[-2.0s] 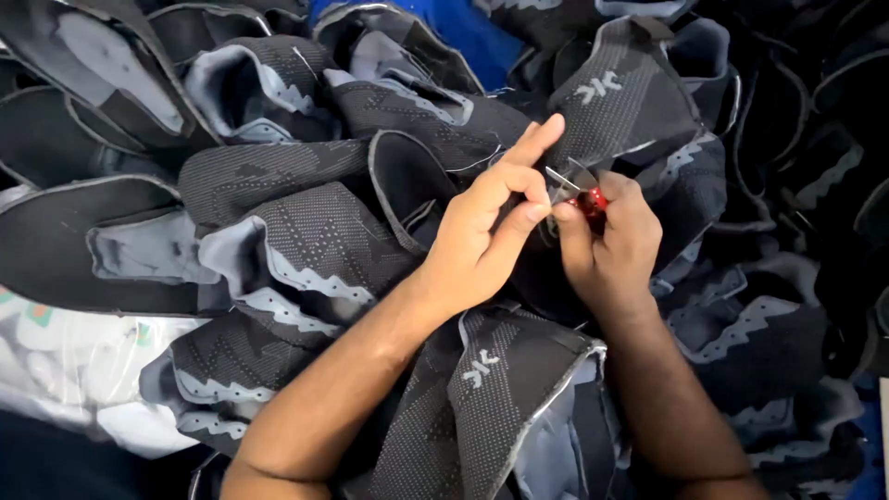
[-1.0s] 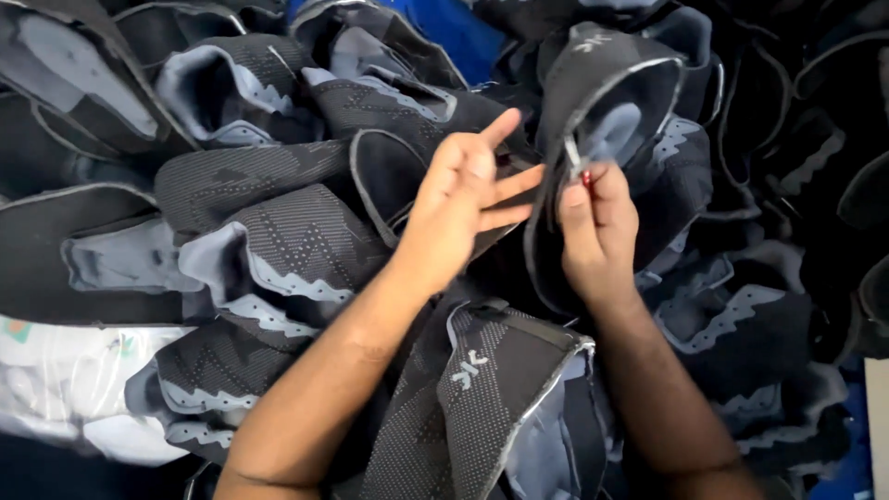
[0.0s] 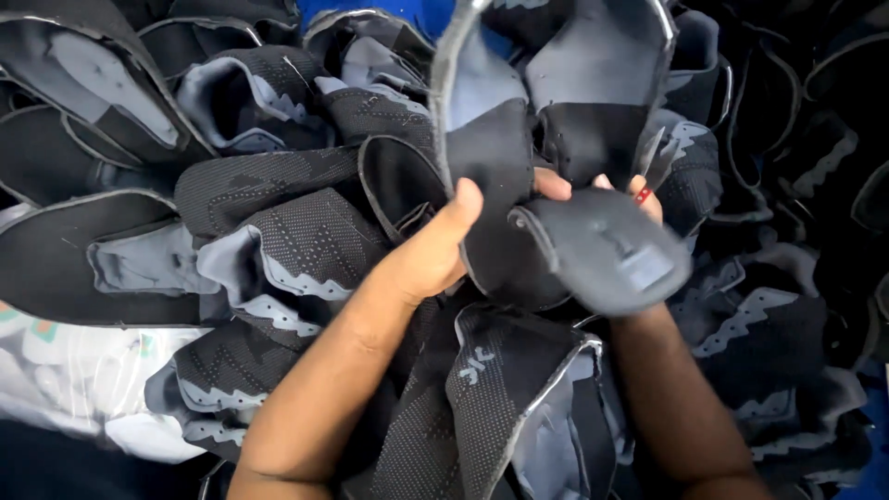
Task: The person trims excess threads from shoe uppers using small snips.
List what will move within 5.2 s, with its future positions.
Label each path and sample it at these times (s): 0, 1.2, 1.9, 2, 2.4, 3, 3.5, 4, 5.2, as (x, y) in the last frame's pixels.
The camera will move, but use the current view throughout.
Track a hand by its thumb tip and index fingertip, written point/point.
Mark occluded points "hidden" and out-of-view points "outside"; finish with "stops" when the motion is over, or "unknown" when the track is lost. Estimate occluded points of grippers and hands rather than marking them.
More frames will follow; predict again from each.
red-handled thread snips: (651, 181) hidden (716, 145) (711, 145) (731, 165) (828, 160) (829, 174) (809, 151) hidden
black and grey knit shoe upper: (549, 146) (600, 276) hidden hidden hidden hidden hidden hidden hidden
black and grey knit shoe upper: hidden hidden hidden hidden hidden hidden hidden (624, 41) (394, 128)
left hand: (464, 181)/(550, 194) (542, 254)/(564, 240) (516, 179)/(502, 113) (519, 182)/(515, 139) (592, 171)/(583, 107) (560, 216)/(533, 193) (631, 46)/outside (618, 70)/outside (502, 167)/(504, 132)

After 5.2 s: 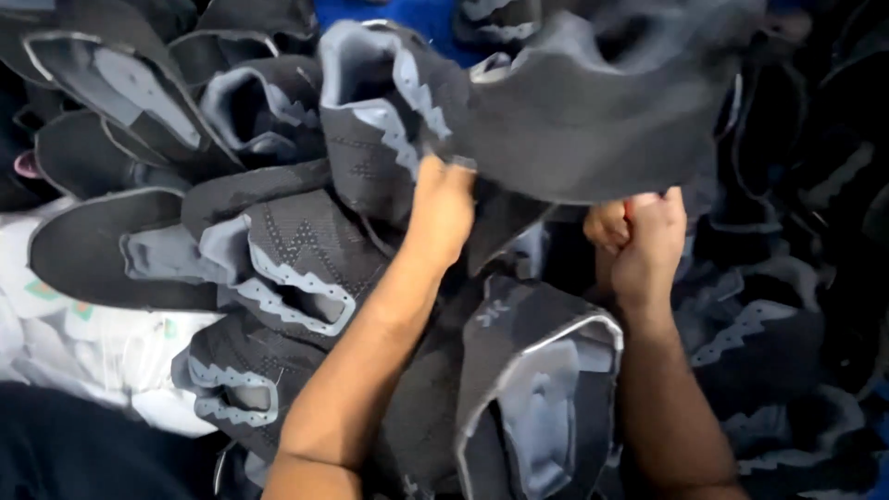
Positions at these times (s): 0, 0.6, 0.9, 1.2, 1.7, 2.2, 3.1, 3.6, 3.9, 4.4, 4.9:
red-handled thread snips: hidden (685, 173) (642, 173) (638, 179) (621, 172) (567, 208) (626, 177) hidden hidden hidden hidden
black and grey knit shoe upper: (604, 104) (457, 72) (471, 69) (485, 71) (440, 65) (427, 74) (440, 90) (522, 114) (526, 135) (528, 125) (632, 237)
black and grey knit shoe upper: (389, 125) (371, 151) (367, 151) (370, 150) (356, 143) (431, 209) (514, 182) hidden hidden hidden (389, 151)
left hand: (492, 163)/(496, 130) (407, 128)/(473, 118) (412, 130)/(491, 125) (432, 130)/(487, 110) (388, 114)/(456, 87) (387, 115)/(452, 84) (397, 126)/(458, 101) (466, 173)/(486, 142) (448, 162)/(518, 152) (450, 171)/(531, 159) (556, 320)/(577, 308)
right hand: (662, 185)/(627, 198) (675, 184)/(637, 172) (627, 179)/(645, 176) (617, 184)/(639, 169) (623, 182)/(617, 183) (553, 216)/(573, 201) (616, 192)/(629, 196) (540, 235)/(533, 208) (529, 228)/(534, 201) (550, 225)/(562, 200) (637, 203)/(632, 170)

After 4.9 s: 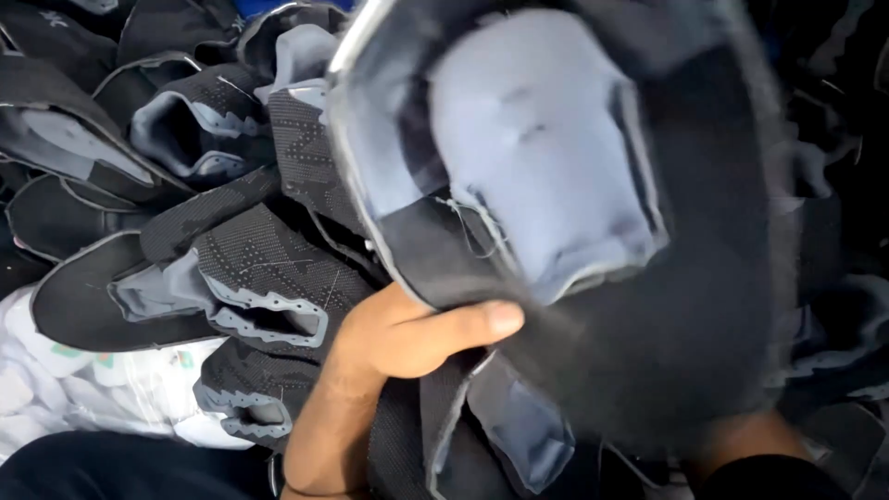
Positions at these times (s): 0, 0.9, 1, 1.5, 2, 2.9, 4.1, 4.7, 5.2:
red-handled thread snips: hidden (605, 151) (618, 132) (508, 143) (521, 147) (526, 146) (551, 156) (540, 152) (564, 163)
black and grey knit shoe upper: (569, 194) (461, 130) (426, 118) (399, 114) (410, 114) (417, 111) (492, 104) (497, 107) (511, 112)
left hand: (498, 306)/(526, 283) (396, 180)/(414, 112) (406, 154)/(382, 100) (379, 137)/(364, 110) (387, 138)/(377, 108) (398, 142)/(379, 125) (431, 168)/(440, 155) (445, 161)/(459, 162) (453, 169)/(460, 158)
right hand: (584, 145)/(578, 103) (548, 152)/(560, 114) (563, 136)/(572, 103) (506, 162)/(514, 160) (508, 161)/(534, 157) (512, 167)/(538, 162) (516, 161)/(545, 152) (530, 170)/(556, 179) (520, 163)/(563, 160)

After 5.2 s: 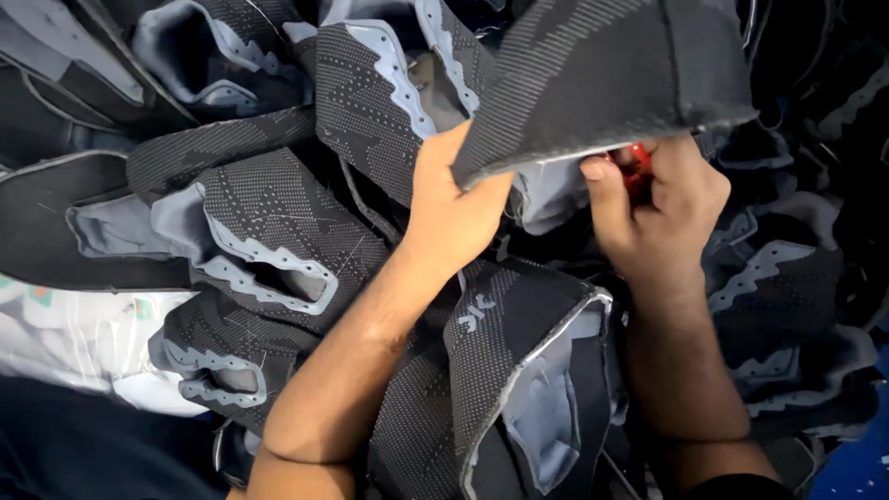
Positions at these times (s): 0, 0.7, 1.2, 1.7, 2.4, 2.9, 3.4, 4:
red-handled thread snips: (632, 161) (615, 164) (648, 166) (707, 157) (720, 138) (587, 196) (611, 179) (666, 174)
black and grey knit shoe upper: (590, 97) (583, 101) (587, 102) (566, 103) (566, 111) (607, 87) (576, 80) (640, 80)
left hand: (512, 147)/(520, 136) (510, 141)/(518, 124) (501, 145)/(514, 127) (471, 90)/(502, 85) (509, 118)/(515, 99) (531, 135)/(520, 93) (504, 111)/(514, 71) (540, 153)/(587, 109)
right hand: (587, 154)/(629, 159) (577, 159)/(600, 158) (592, 162)/(647, 92) (655, 121)/(650, 138) (661, 111)/(665, 112) (530, 182)/(586, 129) (563, 158)/(605, 111) (594, 169)/(604, 161)

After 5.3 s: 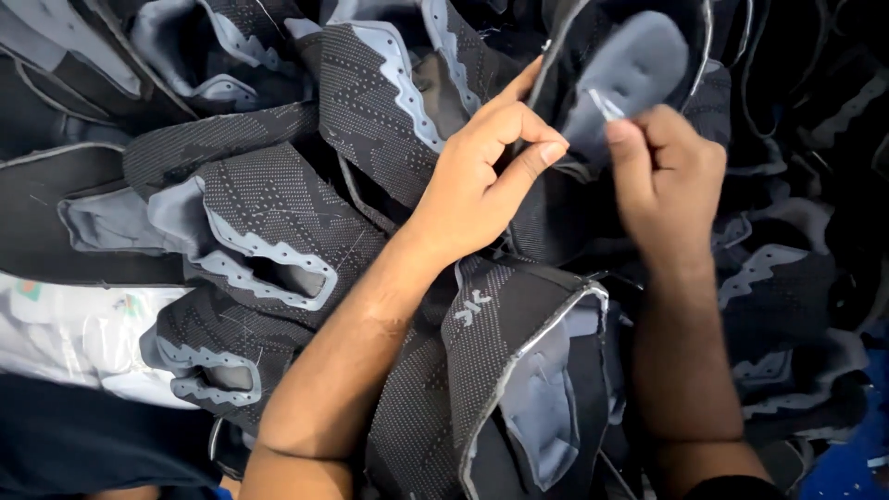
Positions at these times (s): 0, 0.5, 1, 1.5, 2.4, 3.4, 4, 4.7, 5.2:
red-handled thread snips: (611, 111) (590, 128) (741, 109) hidden hidden hidden hidden hidden hidden
black and grey knit shoe upper: (618, 90) (609, 95) (592, 78) (685, 54) (634, 49) (631, 47) (621, 66) (638, 81) (655, 78)
left hand: (557, 151)/(554, 147) (556, 156)/(554, 154) (502, 120)/(500, 48) (560, 158)/(548, 74) (544, 138)/(540, 122) (431, 75)/(436, 79) (545, 138)/(524, 65) (516, 147)/(551, 140) (550, 182)/(515, 75)
right hand: (608, 130)/(622, 138) (596, 137)/(616, 152) (643, 110)/(709, 111) (688, 122)/(689, 64) (637, 131)/(643, 84) (631, 135)/(648, 87) (634, 144)/(639, 94) (664, 120)/(625, 106) (688, 128)/(660, 99)

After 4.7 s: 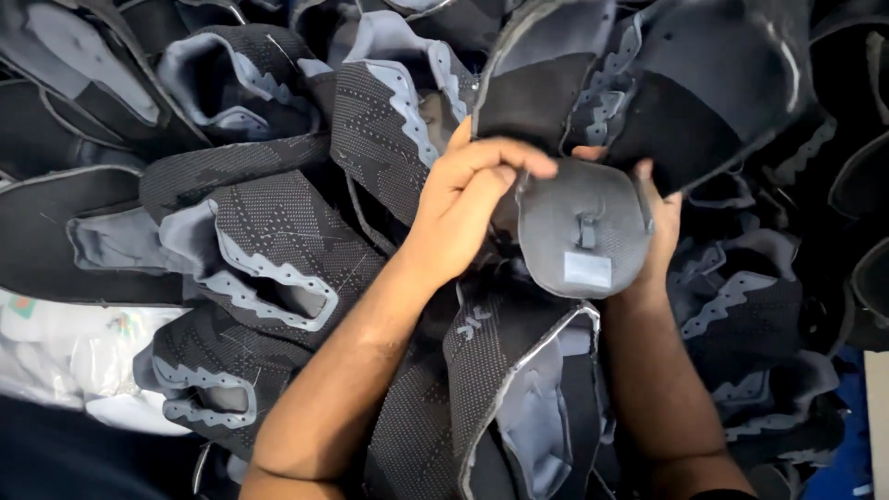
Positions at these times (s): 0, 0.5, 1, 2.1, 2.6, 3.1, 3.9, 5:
red-handled thread snips: hidden hidden (579, 165) (565, 178) (573, 168) (563, 174) (559, 183) (582, 159)
black and grey knit shoe upper: (618, 125) (632, 123) (479, 70) (544, 95) (506, 77) (510, 83) (543, 88) (390, 77)
left hand: (511, 181)/(542, 176) (543, 212)/(509, 119) (478, 127)/(473, 98) (508, 139)/(510, 132) (475, 122)/(480, 113) (483, 128)/(487, 122) (491, 134)/(499, 129) (474, 147)/(459, 103)
right hand: (643, 158)/(608, 147) (665, 166)/(639, 140) (596, 180)/(595, 171) (542, 193)/(575, 204) (555, 181)/(585, 164) (539, 191)/(570, 171) (539, 192)/(567, 186) (586, 170)/(591, 171)

